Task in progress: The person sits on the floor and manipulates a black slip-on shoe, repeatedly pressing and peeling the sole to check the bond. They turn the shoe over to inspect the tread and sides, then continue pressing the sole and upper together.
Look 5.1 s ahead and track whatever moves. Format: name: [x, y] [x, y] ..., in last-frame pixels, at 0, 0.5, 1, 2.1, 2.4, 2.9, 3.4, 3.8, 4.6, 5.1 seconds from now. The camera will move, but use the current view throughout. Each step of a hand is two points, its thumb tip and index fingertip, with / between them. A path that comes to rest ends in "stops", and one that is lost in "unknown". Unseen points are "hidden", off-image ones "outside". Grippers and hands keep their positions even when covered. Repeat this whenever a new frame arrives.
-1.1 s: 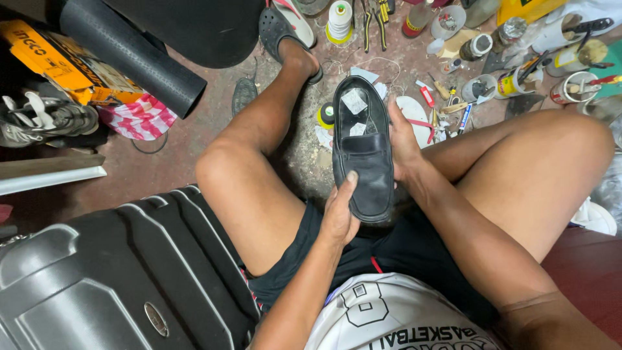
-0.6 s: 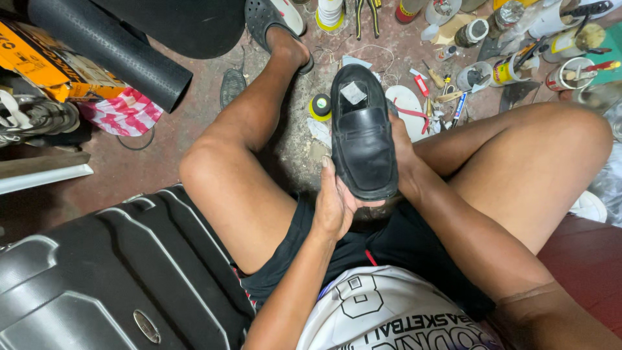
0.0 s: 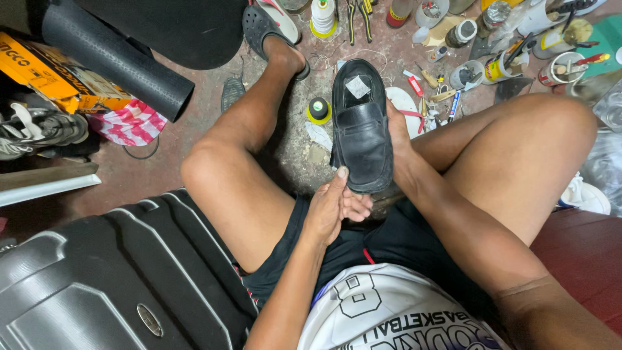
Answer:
black slip-on shoe: [362, 126] [360, 133] [352, 139] [329, 141] [337, 145] [325, 149] [333, 165] [332, 163] [328, 170] [316, 163]
left hand: [336, 167]/[363, 191] [344, 184]/[352, 208] [317, 135]/[325, 123] [339, 148]/[334, 135] [338, 155]/[339, 132] [332, 162]/[330, 140] [347, 202]/[340, 171] [350, 196]/[344, 177] [355, 220]/[348, 189] [354, 220]/[343, 188]
right hand: [383, 95]/[360, 106] [382, 92]/[357, 97] [377, 99]/[344, 102] [364, 120]/[346, 91] [341, 142]/[334, 106] [336, 181]/[331, 117] [353, 200]/[344, 146] [353, 208]/[351, 158] [359, 217]/[354, 183] [356, 212]/[357, 189]

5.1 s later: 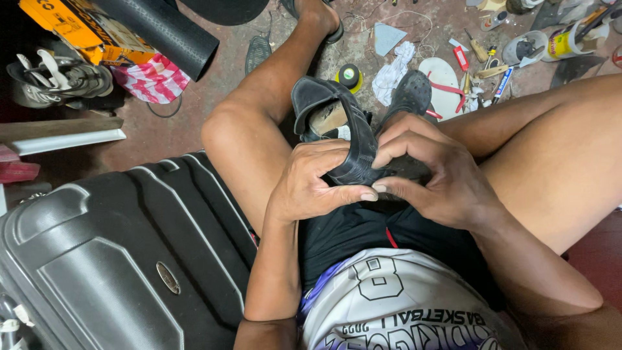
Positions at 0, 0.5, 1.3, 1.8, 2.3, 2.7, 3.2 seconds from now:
black slip-on shoe: [340, 134] [352, 155] [351, 163] [365, 164] [369, 147] [380, 144] [375, 149]
left hand: [375, 199]/[367, 164] [361, 176]/[359, 178] [362, 173]/[353, 180] [366, 141]/[352, 160] [363, 90]/[383, 111] [332, 65]/[378, 78] [359, 107]/[372, 88]
right hand: [378, 190]/[382, 166] [374, 202]/[383, 170] [370, 202]/[380, 174] [365, 187]/[375, 139] [386, 154]/[376, 96] [399, 116]/[375, 95] [395, 107]/[370, 94]

